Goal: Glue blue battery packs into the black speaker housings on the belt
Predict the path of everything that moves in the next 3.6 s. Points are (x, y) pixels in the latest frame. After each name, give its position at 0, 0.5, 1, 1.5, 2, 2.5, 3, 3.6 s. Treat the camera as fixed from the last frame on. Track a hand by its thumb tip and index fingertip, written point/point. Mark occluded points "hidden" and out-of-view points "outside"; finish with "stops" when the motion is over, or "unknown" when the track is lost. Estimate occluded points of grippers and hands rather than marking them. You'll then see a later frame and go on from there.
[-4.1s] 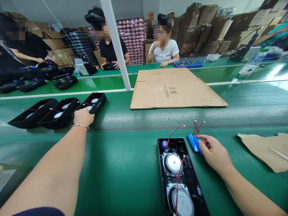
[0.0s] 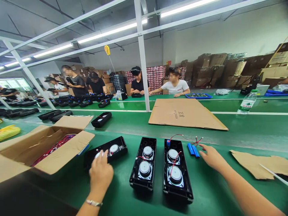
black speaker housing: (106, 153) (112, 149) (122, 149) (125, 153) (124, 153) (124, 153) (123, 157) (123, 157)
blue battery pack with red lead: (196, 151) (205, 142) (145, 141) stops
blue battery pack with red lead: (191, 149) (191, 149) (191, 149) (191, 149) (191, 149) (192, 153) (164, 128) (131, 136)
left hand: (107, 162)/(106, 151) (119, 150)/(114, 159) (118, 156)/(117, 147) (115, 157)/(118, 149) (114, 157)/(117, 149) (113, 156)/(118, 148) (114, 159)/(119, 150) (114, 159)/(119, 151)
right hand: (201, 153)/(199, 146) (201, 141)/(204, 138) (148, 141)/(146, 138) (146, 141)/(142, 141) (145, 142)/(142, 142) (188, 145)/(190, 146) (161, 128)/(162, 126) (130, 137)/(130, 134)

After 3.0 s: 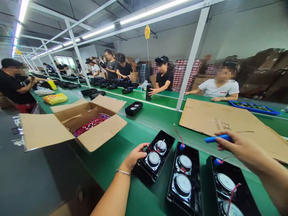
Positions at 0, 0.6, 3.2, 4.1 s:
black speaker housing: (230, 192) (230, 192) (236, 203) (239, 207)
blue battery pack with red lead: (218, 139) (164, 132) stops
translucent glue squeeze bottle: hidden hidden outside (259, 154)
left hand: (147, 155)/(151, 145) (147, 155)/(149, 146) outside outside
right hand: (219, 139)/(214, 136) (163, 134)/(162, 130) unknown

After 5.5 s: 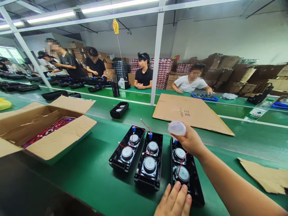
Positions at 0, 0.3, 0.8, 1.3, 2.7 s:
black speaker housing: (185, 170) (185, 170) (184, 169) (184, 170) (180, 168)
translucent glue squeeze bottle: (177, 129) (177, 129) (177, 128) (176, 128) (193, 131)
right hand: (171, 133)/(172, 124) (172, 132)/(172, 124) (171, 133)/(172, 124) (171, 132)/(172, 123) (186, 133)/(188, 124)

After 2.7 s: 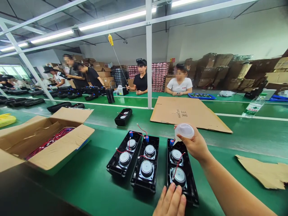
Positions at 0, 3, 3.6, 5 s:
black speaker housing: (181, 170) (178, 94) stops
black speaker housing: (146, 163) (146, 163) (148, 164) (153, 165)
black speaker housing: (123, 116) (205, 177) (191, 160) (191, 160)
translucent glue squeeze bottle: (184, 132) (286, 156) (172, 134) (151, 135)
left hand: (177, 197)/(182, 195) (177, 147)/(183, 150) (156, 197)/(154, 181) (153, 186)/(153, 180)
right hand: (178, 135)/(179, 126) outside/(276, 146) (166, 139)/(166, 128) (144, 138)/(148, 132)

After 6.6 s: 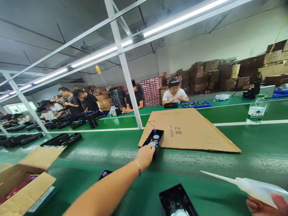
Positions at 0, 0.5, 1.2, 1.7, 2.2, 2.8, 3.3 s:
black speaker housing: (153, 142) (165, 121) stops
black speaker housing: (105, 176) (105, 176) outside outside outside outside outside
blue battery pack with red lead: (155, 131) (162, 117) stops
blue battery pack with red lead: (105, 175) (105, 175) (116, 203) (114, 204) (114, 204) (107, 207) (107, 206)
translucent glue squeeze bottle: hidden hidden outside outside outside outside (114, 212)
left hand: (151, 151)/(155, 149) (110, 157)/(110, 156) outside outside outside outside outside

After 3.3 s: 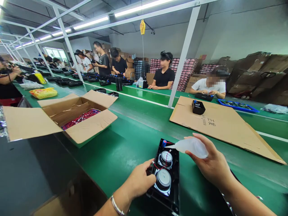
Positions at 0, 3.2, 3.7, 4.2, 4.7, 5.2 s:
black speaker housing: (166, 174) (199, 105) stops
blue battery pack with red lead: (164, 143) (195, 101) stops
translucent glue squeeze bottle: (191, 147) hidden hidden (269, 186) (279, 206) outside
bunch of blue battery packs: hidden hidden hidden (153, 89) (272, 144) outside

